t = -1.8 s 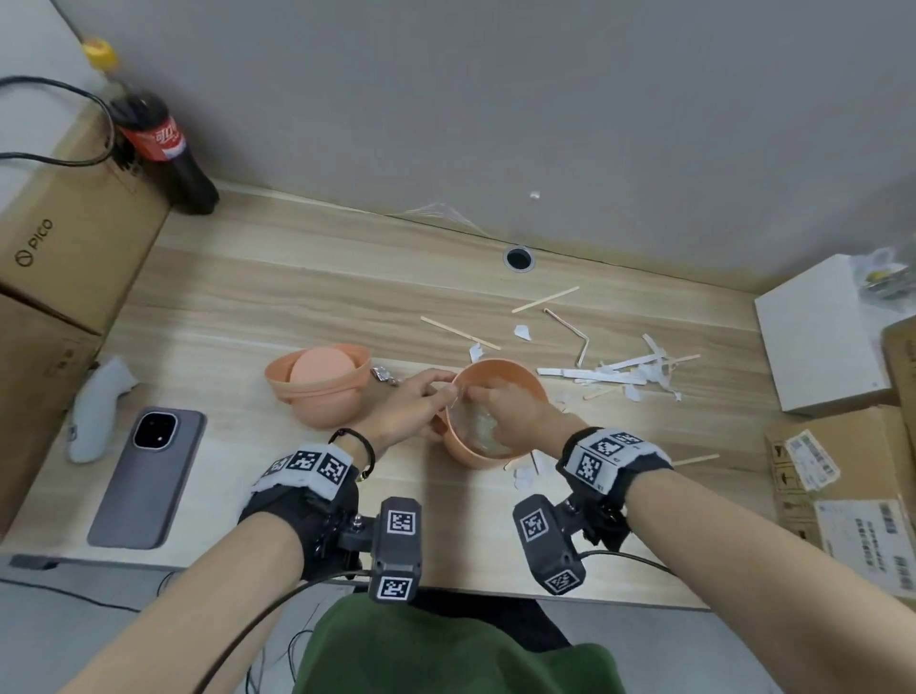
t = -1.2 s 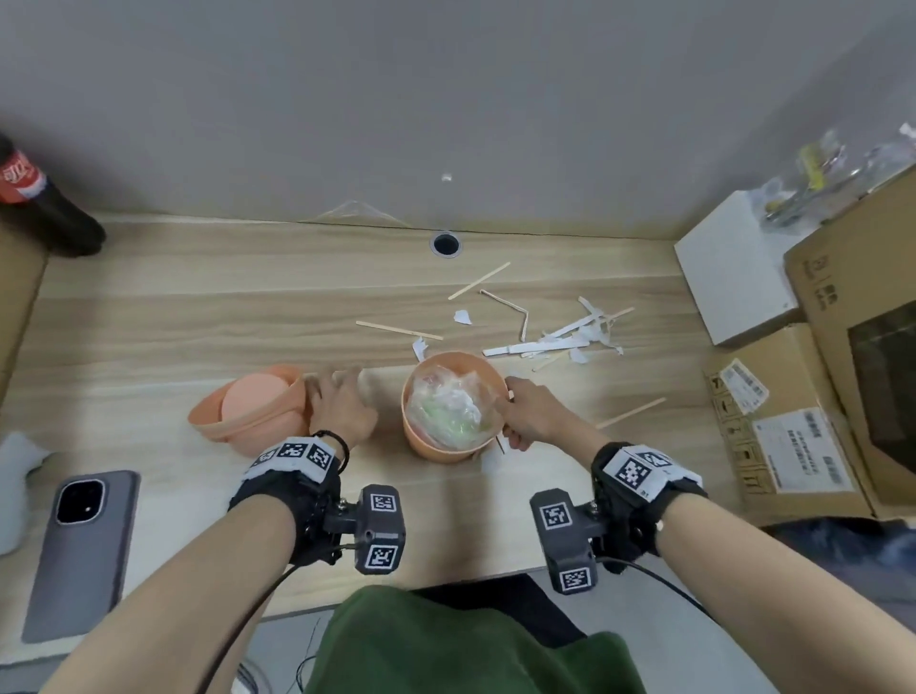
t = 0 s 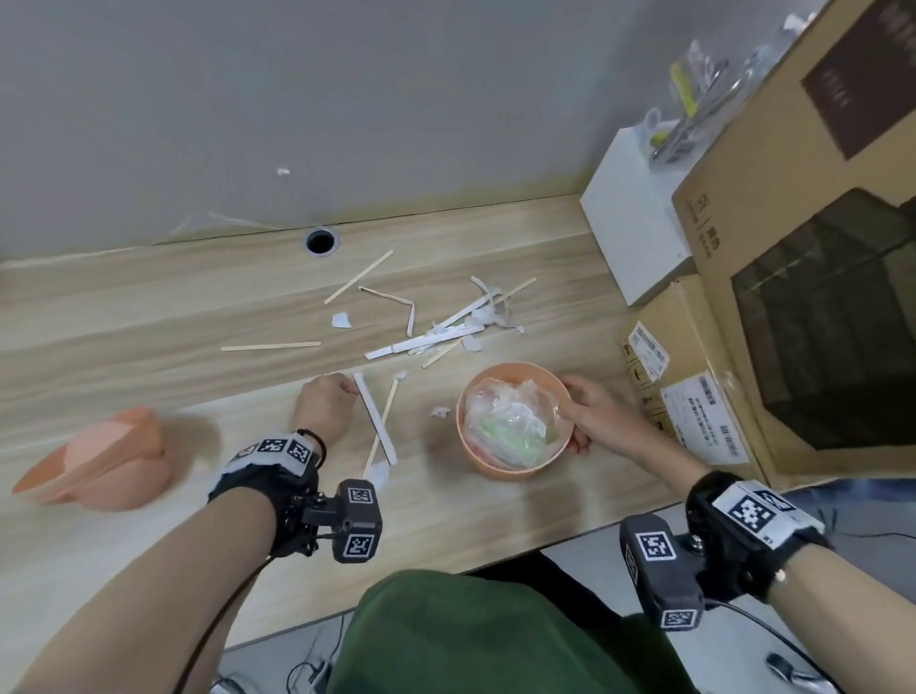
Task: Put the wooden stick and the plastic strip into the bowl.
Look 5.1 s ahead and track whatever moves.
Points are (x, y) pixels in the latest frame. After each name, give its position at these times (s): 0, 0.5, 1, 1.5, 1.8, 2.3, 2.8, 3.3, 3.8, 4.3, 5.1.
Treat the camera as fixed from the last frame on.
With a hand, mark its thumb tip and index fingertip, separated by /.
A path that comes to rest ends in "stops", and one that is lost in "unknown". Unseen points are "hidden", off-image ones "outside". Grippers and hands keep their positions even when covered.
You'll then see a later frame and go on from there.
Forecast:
orange bowl: (515, 421) (503, 430) (490, 418) (489, 413) (490, 413) (491, 414) (498, 420) (538, 431) (546, 439) (526, 433) (510, 420)
flat white plastic strip: (375, 418) (389, 393) (495, 337) (374, 406) stops
thin wooden stick: (382, 425) (382, 425) (382, 425) (382, 425) (382, 425) (388, 411) (408, 396) (471, 388) (489, 385) (457, 355) (366, 421)
white paper scrap: (378, 472) (378, 472) (378, 472) (378, 472) (378, 472) (360, 446) (379, 418) (453, 385) (446, 378) (437, 370) (509, 435)
left hand: (342, 394)/(356, 395) (386, 426)/(372, 424) (504, 356)/(499, 364) (480, 343)/(485, 334) (400, 447)/(384, 406) (354, 441)/(355, 439) (373, 416)/(377, 416) (451, 392)/(452, 374) (446, 390)/(444, 388) (444, 376)/(442, 384) (496, 358)/(504, 349)
right hand: (546, 396)/(536, 387) (537, 405)/(527, 391) (521, 389)/(517, 382) (526, 389)/(515, 379) (520, 387)/(515, 381) (525, 392)/(518, 386) (530, 399)/(526, 395) (564, 408)/(563, 410) (579, 421)/(576, 421) (563, 415)/(560, 412) (542, 402)/(542, 392)

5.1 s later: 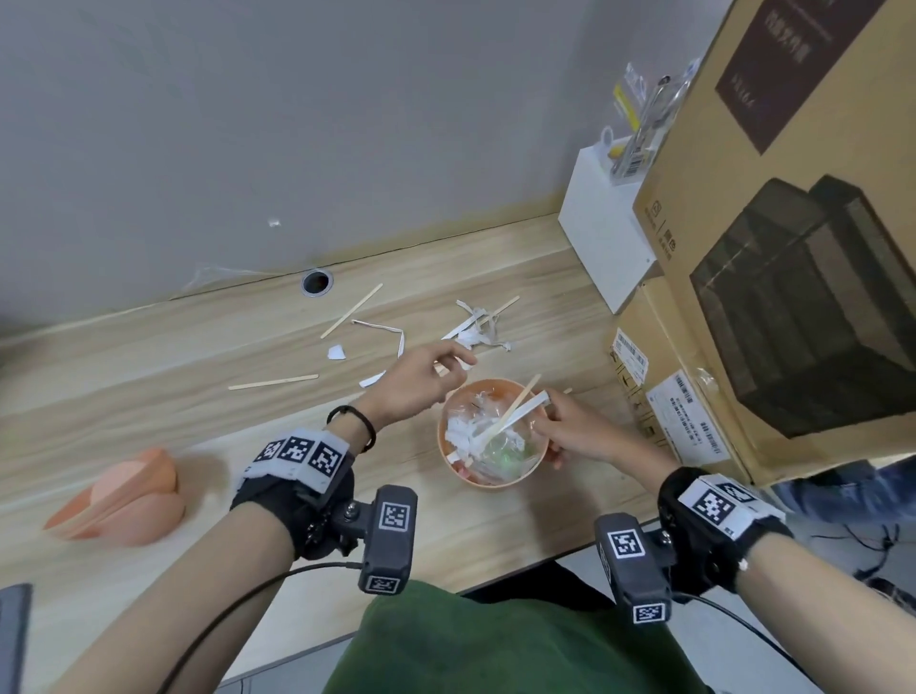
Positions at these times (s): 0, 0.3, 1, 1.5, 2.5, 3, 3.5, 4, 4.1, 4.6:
orange bowl: (494, 434) (475, 444) (352, 450) (358, 449) (359, 446) (367, 444) (386, 443) stops
thin wooden stick: (567, 391) (534, 401) (484, 416) (482, 338) (471, 332) (443, 325) (379, 438) stops
crumpled white wrapper: (478, 331) (478, 331) (478, 331) (478, 331) (499, 348) (486, 340) (405, 398) (389, 404) (386, 402) (424, 368)
left hand: (469, 374)/(477, 365) (462, 397)/(465, 397) (317, 425)/(321, 430) (317, 424)/(334, 427) (314, 421)/(334, 438) (329, 414)/(347, 422) (357, 445)/(358, 424) (343, 430)/(348, 418) stops
right hand: (522, 414)/(524, 405) (530, 407)/(517, 419) (503, 427)/(506, 423) (511, 382)/(496, 374) (523, 360)/(517, 355) (485, 350)/(500, 366) (421, 384)/(431, 382) (393, 392)/(387, 381) (392, 394)/(369, 380) (427, 349)/(423, 358)

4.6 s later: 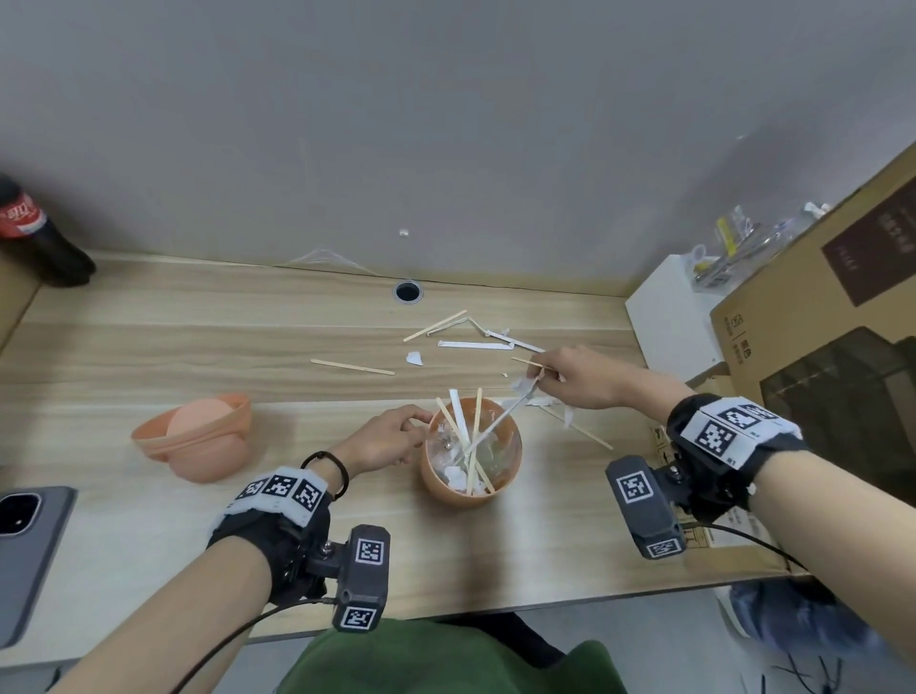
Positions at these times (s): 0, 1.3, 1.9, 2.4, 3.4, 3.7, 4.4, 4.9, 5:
orange bowl: (471, 451) (471, 451) (475, 455) (467, 447) (441, 443) (442, 442) (444, 441) (385, 437) (363, 442)
crumpled white wrapper: (530, 392) (465, 396) (473, 404) (477, 399) (433, 387) (435, 395) hidden hidden hidden
left hand: (437, 424)/(438, 421) (437, 425)/(436, 422) (442, 427)/(438, 426) (428, 419)/(436, 407) (396, 420)/(412, 395) (396, 419)/(409, 397) (405, 406)/(416, 399) (348, 415)/(353, 413) (321, 428)/(331, 421)
right hand: (543, 377)/(532, 384) (490, 404)/(466, 378) (487, 394)/(486, 397) (496, 426)/(483, 417) (442, 377)/(437, 371) (438, 395)/(424, 376) (457, 390)/(441, 401) (486, 393)/(471, 398) (474, 409)/(456, 401)

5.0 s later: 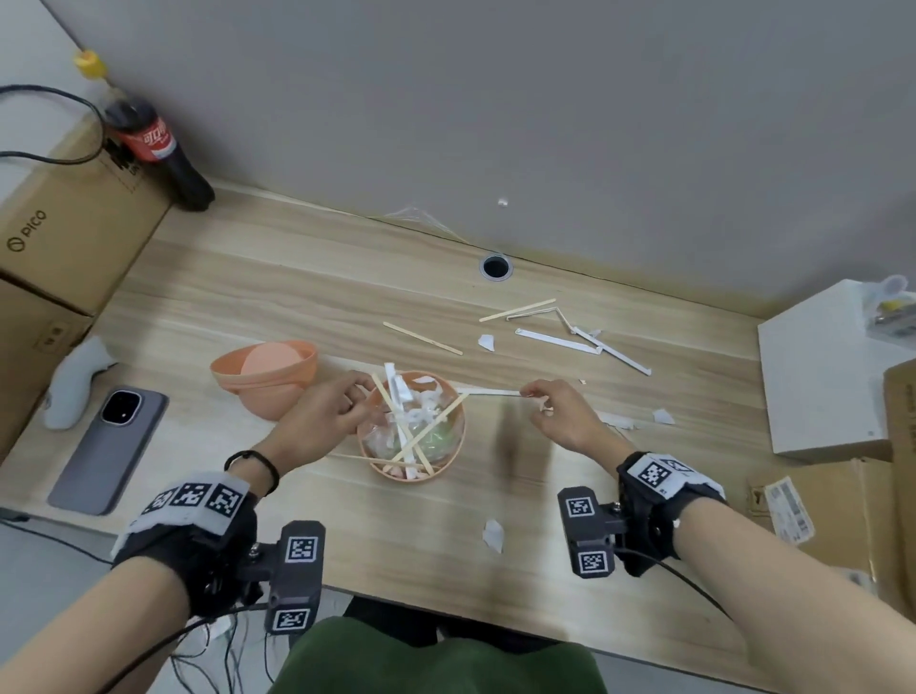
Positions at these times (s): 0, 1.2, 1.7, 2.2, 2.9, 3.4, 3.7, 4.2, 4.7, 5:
orange bowl: (411, 426) (407, 437) (389, 434) (444, 397) (509, 392) (516, 394) (514, 411) (500, 475) stops
thin wooden stick: (422, 338) (422, 338) (422, 338) (422, 338) (423, 335) (425, 359) (426, 366) (429, 380) (515, 312) (528, 439)
white plastic strip: (491, 391) (399, 339) (399, 339) (399, 339) (432, 372) (430, 377) (429, 379) (426, 384) (513, 360) (529, 457)
left hand: (373, 401)/(384, 397) (397, 392)/(389, 390) (389, 398)/(391, 391) (371, 371)/(403, 345) (429, 380)/(442, 350) (406, 364)/(408, 359) (409, 370)/(409, 369) (417, 389)/(412, 384) (515, 299)/(516, 301) (541, 416)/(536, 420)
right hand: (538, 415)/(520, 400) (481, 360)/(471, 356) (460, 369)/(470, 357) (506, 390)/(513, 393) (534, 396)/(549, 395) (544, 400)/(565, 385) (552, 426)/(562, 406) (558, 443)/(566, 429) (559, 451)/(562, 441) (569, 462)/(567, 447)

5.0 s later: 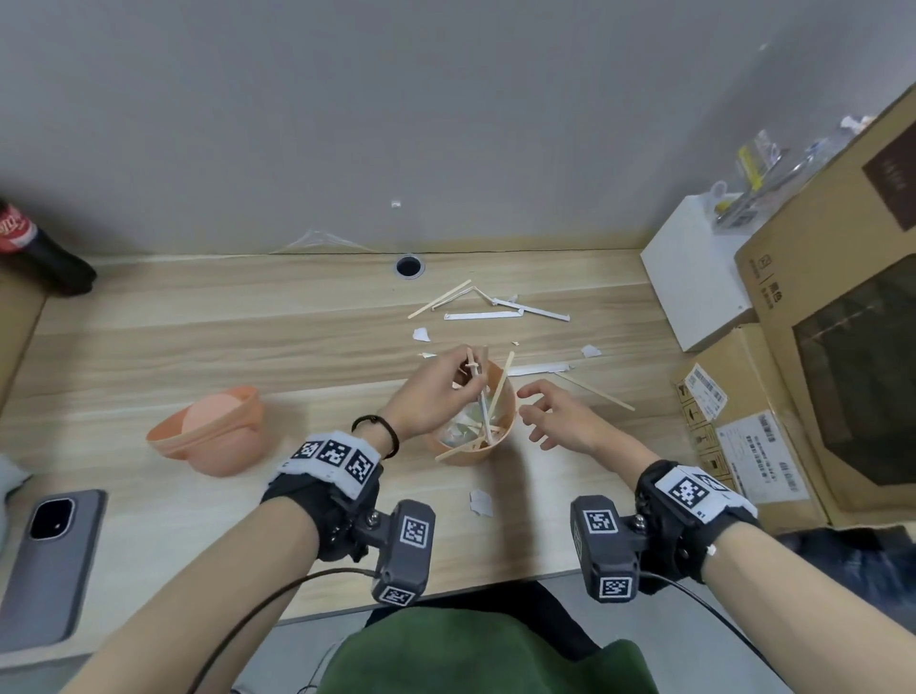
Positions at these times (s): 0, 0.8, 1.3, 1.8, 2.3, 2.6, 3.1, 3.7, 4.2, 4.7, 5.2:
orange bowl: (474, 414) (474, 414) (474, 414) (474, 414) (443, 364) (452, 348) (447, 312) (454, 292) (467, 305) (478, 326) (491, 346)
thin wooden stick: (479, 398) (422, 360) (422, 360) (422, 360) (422, 360) hidden hidden hidden hidden hidden hidden
thin wooden stick: (595, 391) (595, 391) (595, 391) (595, 391) (587, 386) (583, 383) (522, 400) (508, 365) (529, 381) (506, 266) (440, 350)
white plastic strip: (482, 405) (427, 368) (427, 368) (427, 368) (427, 368) (427, 368) (427, 368) (427, 368) (427, 368) (427, 368) hidden
white plastic strip: (538, 369) (538, 369) (538, 369) (538, 369) (538, 369) (538, 369) (538, 369) (516, 351) (535, 373) (509, 274) (437, 346)
white paper scrap: (481, 502) (481, 502) (481, 502) (501, 450) (465, 389) stops
left hand: (485, 374)/(481, 379) (394, 362)/(412, 357) (359, 371)/(382, 373) (366, 383)/(382, 390) (389, 358)/(401, 361) (407, 372)/(407, 355) (370, 370)/(385, 352) (374, 368)/(389, 356) (381, 359)/(390, 358) (394, 366)/(402, 356) (403, 382)/(414, 368)
right hand: (522, 407)/(516, 397) (522, 426)/(516, 425) (491, 454)/(486, 444) (504, 448)/(502, 452) (522, 355)/(508, 347) (599, 411)/(598, 387) (550, 406)/(551, 410) (540, 367)/(527, 364) (563, 377)/(553, 379) (505, 286)/(506, 277) (457, 356)/(458, 358)

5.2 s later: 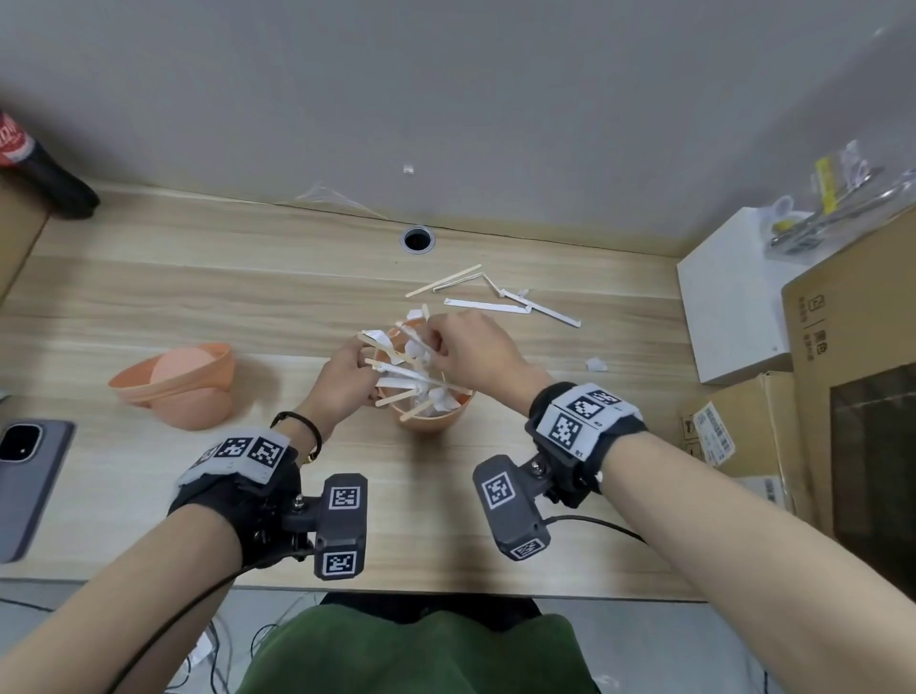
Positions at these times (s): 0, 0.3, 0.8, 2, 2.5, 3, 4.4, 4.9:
orange bowl: (425, 378) (428, 374) (428, 372) (429, 368) (428, 370) (427, 370) (409, 366) (366, 366)
thin wooden stick: (419, 343) (405, 369) stops
white plastic strip: (417, 339) (410, 358) stops
small white paper scrap: (595, 365) (595, 365) (562, 377) hidden hidden hidden hidden hidden
left hand: (377, 370)/(391, 356) (395, 369)/(399, 354) (394, 370)/(401, 354) (393, 362)/(401, 348) (397, 361)/(405, 348) (392, 363)/(403, 347) (370, 362)/(381, 351) (329, 363)/(341, 343)
right hand: (438, 352)/(439, 354) (462, 355)/(455, 350) (539, 426)/(555, 383) (461, 353)/(453, 337) (543, 445)/(541, 441) (526, 418)/(517, 422) (486, 321)/(486, 313) (497, 326)/(520, 269)

